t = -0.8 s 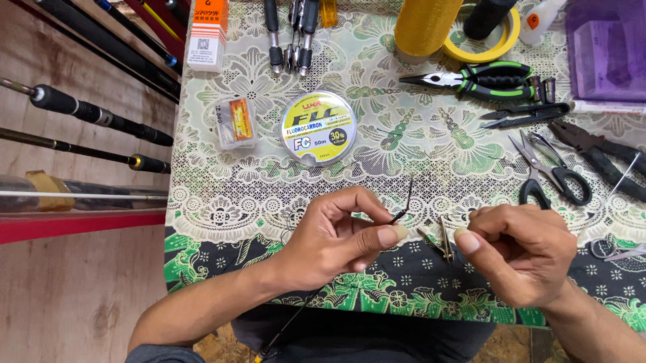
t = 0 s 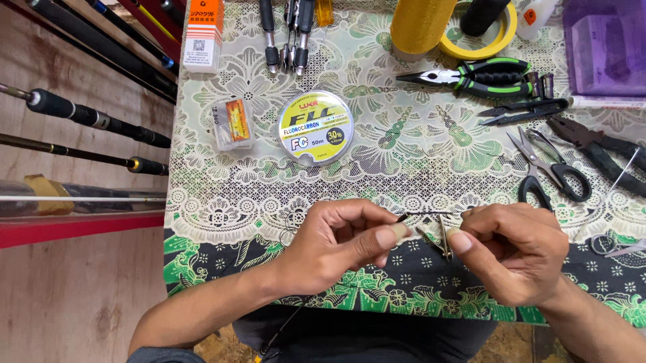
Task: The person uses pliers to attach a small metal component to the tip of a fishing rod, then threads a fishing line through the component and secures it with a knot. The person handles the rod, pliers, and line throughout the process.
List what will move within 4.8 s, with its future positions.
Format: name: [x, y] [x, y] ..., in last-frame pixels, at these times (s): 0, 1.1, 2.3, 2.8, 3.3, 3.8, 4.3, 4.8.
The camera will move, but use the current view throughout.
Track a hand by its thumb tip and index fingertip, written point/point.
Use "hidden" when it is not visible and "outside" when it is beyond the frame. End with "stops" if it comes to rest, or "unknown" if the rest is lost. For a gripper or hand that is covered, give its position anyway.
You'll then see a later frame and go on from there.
thin black fishing rod with yellow band: [402, 218] [388, 226] [377, 215] [377, 223] [376, 226] [373, 224] stops
long thin metal needle: [624, 171] [624, 171] [624, 171] [615, 176] [493, 171] [243, 161] [247, 161] [232, 166]
thin dark fishing line: [452, 215] [430, 223] [415, 212] [415, 219] [413, 221] [410, 220] [412, 219] [405, 217]
left hand: [394, 236]/[402, 234] [405, 239]/[402, 223] [393, 228]/[395, 220] [390, 233]/[392, 226] [386, 235]/[390, 228] [380, 233]/[386, 225] stops
right hand: [454, 231]/[473, 248] [439, 234]/[455, 248] [619, 171]/[620, 187] [623, 184]/[622, 203] [481, 158]/[482, 157] [343, 159]/[346, 156] [332, 161]/[338, 156] [371, 170]/[379, 166]

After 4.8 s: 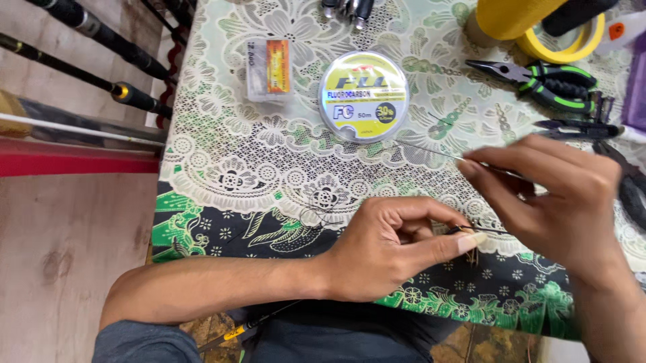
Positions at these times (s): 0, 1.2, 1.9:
long thin metal needle: [454, 157] [545, 269] [595, 282]
thin dark fishing line: [508, 235] [507, 231] [506, 251]
right hand: [457, 167]/[466, 164] [526, 267]/[542, 265] [563, 281]/[581, 284]

